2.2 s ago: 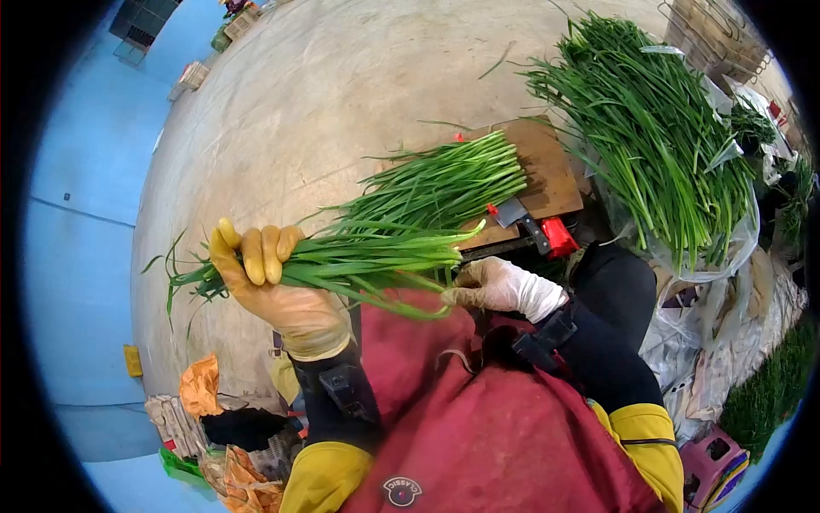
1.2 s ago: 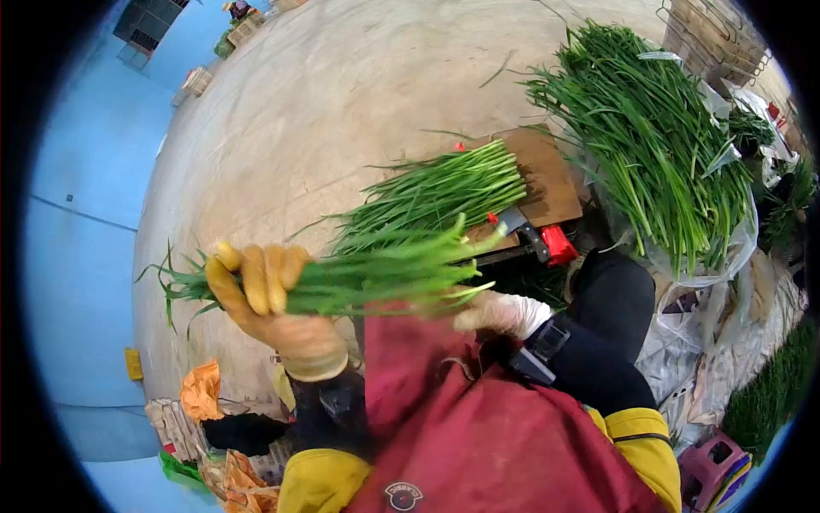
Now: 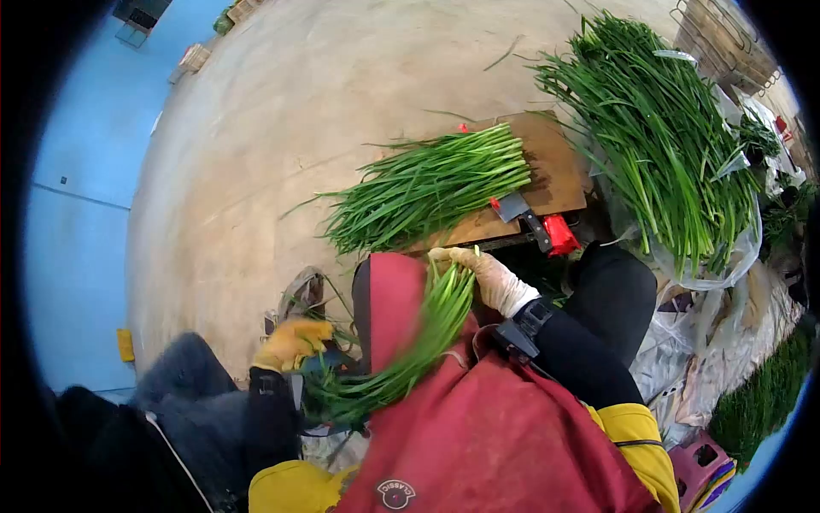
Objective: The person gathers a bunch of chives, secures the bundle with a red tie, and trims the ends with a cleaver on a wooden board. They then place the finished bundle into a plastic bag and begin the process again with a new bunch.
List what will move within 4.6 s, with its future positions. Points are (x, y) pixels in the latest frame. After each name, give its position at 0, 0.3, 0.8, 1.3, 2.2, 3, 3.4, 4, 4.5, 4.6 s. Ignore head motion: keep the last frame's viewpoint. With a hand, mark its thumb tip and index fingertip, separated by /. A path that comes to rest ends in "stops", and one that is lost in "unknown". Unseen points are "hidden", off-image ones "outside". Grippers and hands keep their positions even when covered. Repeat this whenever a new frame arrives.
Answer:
small handful of chives: (410, 366) (406, 363) (436, 348) (429, 349) (410, 352) (407, 354) (429, 353) (442, 351) (453, 367) (449, 366)
left hand: (316, 336)/(323, 329) (366, 258)/(366, 244) (457, 307)/(487, 306) (457, 313)/(471, 312) (452, 327)/(454, 307) (440, 332)/(445, 318) (456, 309)/(476, 315) (453, 302)/(464, 305) (392, 290)/(393, 298) (415, 311)/(407, 297)
right hand: (452, 249)/(435, 258) (448, 250)/(424, 256) (481, 246)/(457, 255) (488, 259)/(476, 235) (495, 288)/(488, 243) (498, 272)/(490, 260) (457, 283)/(439, 274) (468, 272)/(446, 265) (471, 284)/(463, 289) (469, 283)/(455, 282)

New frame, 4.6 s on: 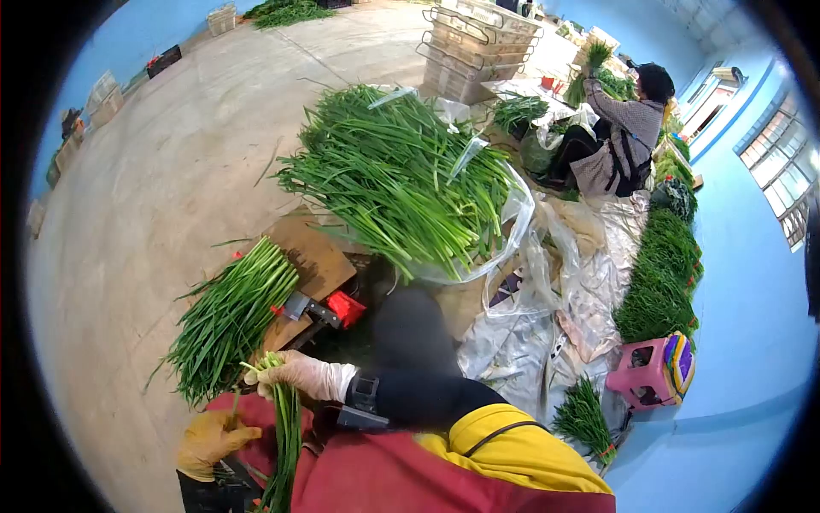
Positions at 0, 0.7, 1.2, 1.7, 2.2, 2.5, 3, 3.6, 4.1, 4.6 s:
small handful of chives: (286, 446) (271, 383) (205, 375) hidden hidden hidden hidden hidden hidden hidden
large bundle of chives: (232, 314) (232, 314) (232, 314) (228, 319) (243, 319) (243, 320) (247, 322) (249, 323) (249, 337) (245, 337)
red tie: (275, 309) (275, 309) (275, 309) (275, 309) (275, 309) (275, 309) (275, 309) (250, 291) (248, 282) (262, 284)
left hand: (244, 418)/(239, 411) (283, 424)/(260, 370) (240, 373)/(193, 319) (212, 295)/(213, 266) (244, 275)/(233, 266) (247, 259)/(237, 247) (252, 280)/(237, 253) (252, 301)/(237, 261) (261, 295)/(238, 266) (251, 290)/(224, 260)
right hand: (258, 379)/(254, 384) (276, 286)/(268, 299) (223, 274)/(211, 274) (293, 203)/(287, 199) (277, 238)/(273, 236) (263, 255)/(250, 237) (255, 258)/(250, 245) (249, 290)/(255, 289) (237, 254)/(230, 247) (242, 263)/(250, 263)

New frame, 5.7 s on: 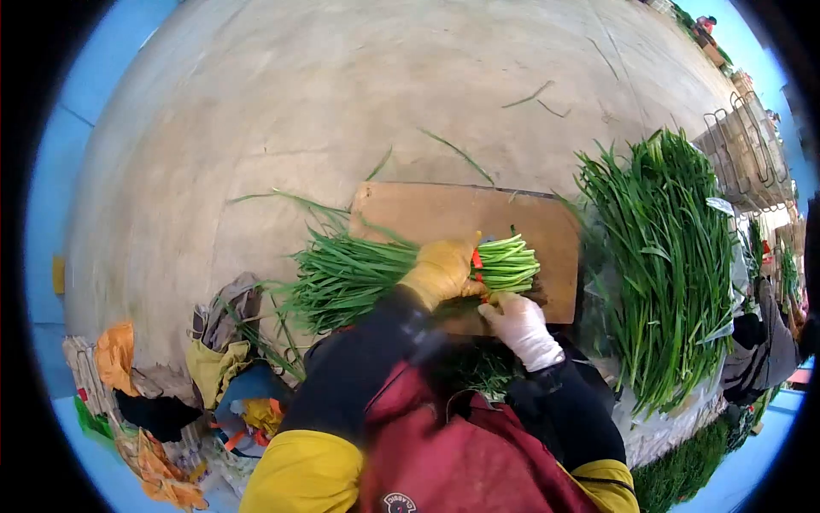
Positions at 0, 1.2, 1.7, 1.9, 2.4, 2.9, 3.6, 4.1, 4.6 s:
red tie: (477, 260) (474, 255) (475, 256) (473, 267) (475, 263) (476, 258) (472, 271) (461, 267) (453, 256)
cleaver with black handle: (499, 312) (499, 312) (499, 312) (499, 312) (499, 312) (499, 312) (499, 312) (499, 312) (525, 283)
left hand: (480, 287)/(479, 240) (453, 276)/(476, 237) (456, 279)/(478, 236) (457, 281)/(477, 236) (461, 276)/(472, 231) (471, 275)/(471, 250) (462, 260)/(471, 223) (469, 280)/(468, 250) (464, 271)/(456, 231)
right hand: (484, 309)/(495, 308) (494, 289)/(490, 288) (464, 325)/(468, 322) (465, 294)/(465, 286) (467, 281)/(472, 274) (474, 273)/(482, 252) (471, 275)/(471, 271) (513, 296)/(525, 278) (534, 321)/(536, 308)

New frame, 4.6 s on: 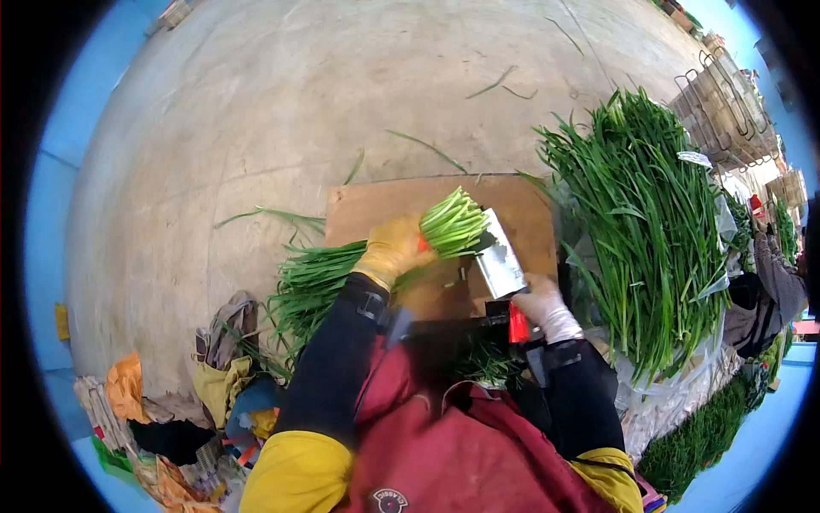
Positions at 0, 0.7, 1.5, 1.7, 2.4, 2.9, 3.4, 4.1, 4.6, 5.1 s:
red tie: (423, 244) (422, 248) (418, 234) (434, 232) (435, 242) (438, 245) (440, 246) (439, 240) (432, 239) (432, 235)
cleaver with black handle: (501, 263) (488, 245) (496, 237) (501, 240) stops
left hand: (433, 257)/(422, 220) (433, 272)/(425, 218) (426, 262)/(422, 231) (444, 260)/(443, 217) (440, 272)/(427, 213) (432, 274)/(430, 214) (434, 274)/(431, 217) (433, 266)/(433, 223) (440, 258)/(431, 235) (441, 257)/(433, 228)
right hand: (513, 299)/(515, 286) (498, 283)/(501, 260) (504, 276)/(507, 257) (506, 278)/(515, 256) (517, 252)/(520, 236) (479, 230)/(477, 225) (488, 230)/(483, 217) (478, 231)/(481, 232) (483, 276)/(487, 266) (485, 261)/(489, 260)

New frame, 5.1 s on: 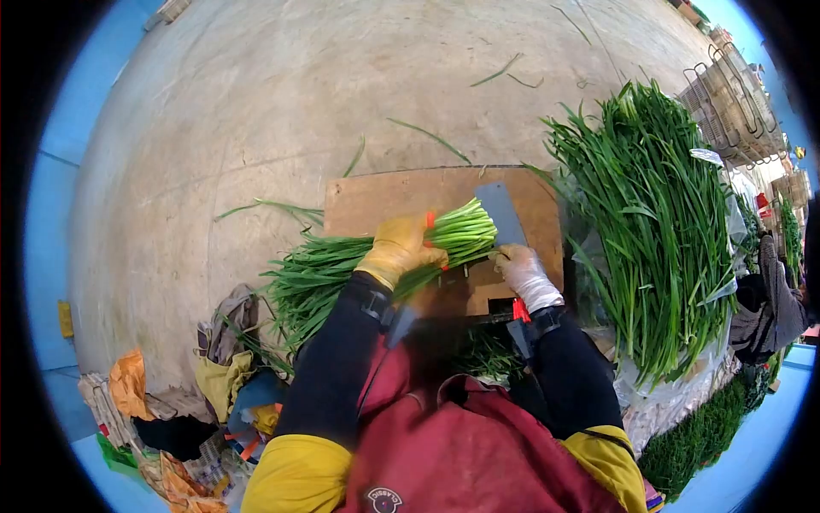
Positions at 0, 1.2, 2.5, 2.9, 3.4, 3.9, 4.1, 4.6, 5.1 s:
red tie: (433, 231) (436, 241) (433, 279) (426, 248) (430, 248) (428, 249) (430, 248) (432, 253) (434, 245)
left hand: (443, 255)/(434, 223) (428, 274)/(430, 211) (427, 266)/(412, 231) (429, 263)/(426, 228) (428, 253)/(426, 228) (435, 256)/(429, 227) (438, 259)/(431, 230) (434, 256)/(436, 243) (428, 242)/(431, 239)
right hand: (488, 257)/(493, 256) (442, 275)/(448, 275) (381, 230)/(392, 228) (428, 269)/(423, 254) (433, 253)/(431, 247) (430, 250)/(427, 242) (440, 260)/(438, 249) (444, 260)/(444, 252) (447, 255)/(442, 250)

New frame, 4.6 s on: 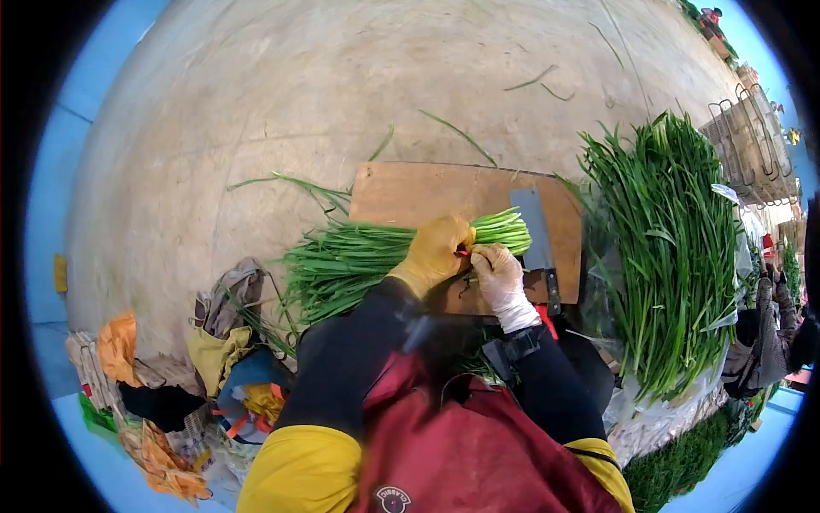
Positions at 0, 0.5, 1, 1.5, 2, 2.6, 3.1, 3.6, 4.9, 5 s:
red tie: (463, 249) (466, 241) (465, 234) (462, 237) (466, 240) (472, 244) (471, 251) (479, 241) (466, 239) (466, 239)
left hand: (464, 252)/(468, 239) (462, 237)/(465, 235) (462, 223)/(456, 231) (466, 219)/(454, 233) (479, 231)/(476, 230) (473, 257)/(468, 253) (466, 237)/(465, 242) (474, 237)/(476, 231) (340, 222)/(319, 244) (339, 235)/(315, 266)
right hand: (474, 257)/(475, 249) (477, 253)/(472, 247) (472, 251)/(469, 239) (468, 257)/(463, 249) (465, 271)/(466, 255) (489, 276)/(483, 261) (482, 235)/(486, 230) (470, 271)/(466, 257) (468, 261)/(473, 259) (467, 262)/(473, 259)

